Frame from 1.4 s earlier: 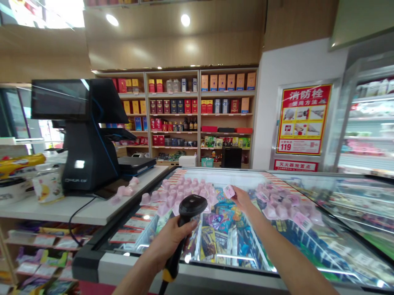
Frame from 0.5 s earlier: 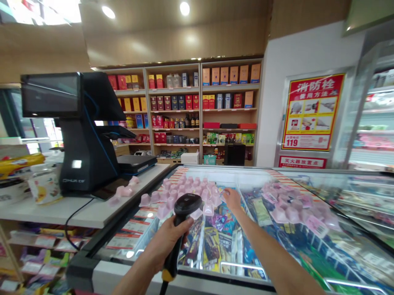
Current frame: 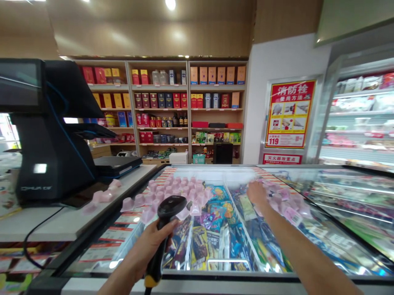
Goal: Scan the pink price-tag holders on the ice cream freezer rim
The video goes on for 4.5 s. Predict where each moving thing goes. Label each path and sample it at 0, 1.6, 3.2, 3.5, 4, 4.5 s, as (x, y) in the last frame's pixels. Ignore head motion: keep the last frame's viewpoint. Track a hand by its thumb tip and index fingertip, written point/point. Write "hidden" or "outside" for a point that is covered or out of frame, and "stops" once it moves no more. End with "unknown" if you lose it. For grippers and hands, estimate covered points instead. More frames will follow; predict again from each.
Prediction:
black and yellow barcode scanner: (166, 224) (178, 231) (196, 230) (197, 244) (166, 238) (175, 232)
small pink jelly cup: hidden hidden hidden (218, 191) (210, 197) hidden
left hand: (178, 219)/(175, 229) (191, 228)/(184, 238) (210, 226)/(201, 236) (214, 244)/(201, 252) (182, 235)/(175, 242) (187, 230)/(181, 238)
right hand: (248, 188)/(246, 187) (222, 190)/(219, 187) unknown

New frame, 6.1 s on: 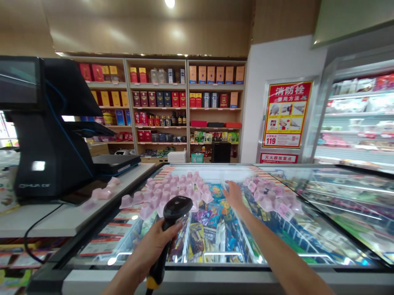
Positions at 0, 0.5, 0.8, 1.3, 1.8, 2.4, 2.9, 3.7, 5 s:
black and yellow barcode scanner: (172, 223) (171, 229) (166, 230) (163, 230) (165, 227) (169, 222) (163, 233) (172, 230) (180, 225)
small pink jelly cup: hidden (240, 197) (217, 197) (216, 195) (200, 200) hidden hidden hidden hidden
small pink jelly cup: hidden hidden hidden hidden hidden (249, 184) (240, 190) (210, 197) (208, 204)
left hand: (183, 221)/(179, 230) (185, 227)/(179, 231) (178, 230)/(173, 234) (175, 228)/(171, 237) (175, 225)/(171, 234) (181, 220)/(175, 231) (174, 230)/(168, 237) (186, 228)/(178, 235) (193, 225)/(187, 232)
right hand: (224, 190)/(224, 183) (241, 201)/(238, 192) (219, 201)/(217, 189) (215, 200)/(213, 189) (202, 205)/(197, 198) (251, 186)/(250, 185) (239, 190)/(239, 187) (217, 192)/(217, 191) (245, 192)/(242, 190)

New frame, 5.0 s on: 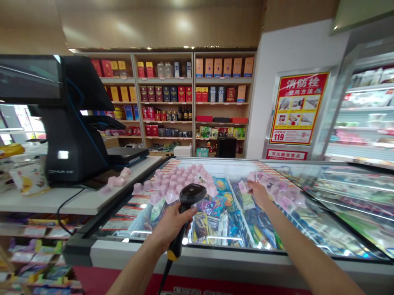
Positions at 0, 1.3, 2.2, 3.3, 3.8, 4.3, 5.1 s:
black and yellow barcode scanner: (187, 207) (176, 203) (184, 206) (177, 209) (176, 208) (181, 202) (180, 203)
small pink jelly cup: (244, 187) (226, 184) hidden hidden hidden hidden hidden
small pink jelly cup: hidden hidden (258, 183) (226, 184) (208, 191) hidden hidden
left hand: (199, 208)/(193, 214) (187, 202)/(183, 209) (194, 203)/(189, 210) (189, 209)/(184, 215) (186, 206)/(182, 213) (190, 201)/(185, 210) (191, 204)/(187, 210)
right hand: (249, 185)/(246, 183) (226, 181)/(225, 179) (255, 185)/(256, 183) (227, 182)/(226, 177) (213, 189)/(209, 181) (238, 177)/(236, 169) (231, 175)/(229, 175)

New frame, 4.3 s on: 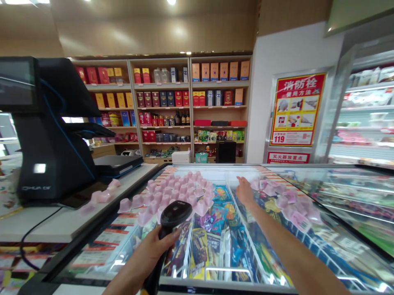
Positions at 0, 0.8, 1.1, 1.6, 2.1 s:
black and yellow barcode scanner: (170, 229) (167, 234) (159, 252) (151, 242) (170, 222)
small pink jelly cup: hidden (227, 191) (214, 194) (200, 210) (200, 210)
left hand: (181, 229)/(175, 240) (181, 236)/(177, 243) (176, 254)/(169, 259) (166, 242)/(161, 249) (182, 221)/(176, 231)
right hand: (240, 187)/(237, 178) (232, 186)/(230, 186) (221, 188)/(219, 187) (226, 194)/(225, 187) (234, 186)/(232, 178)

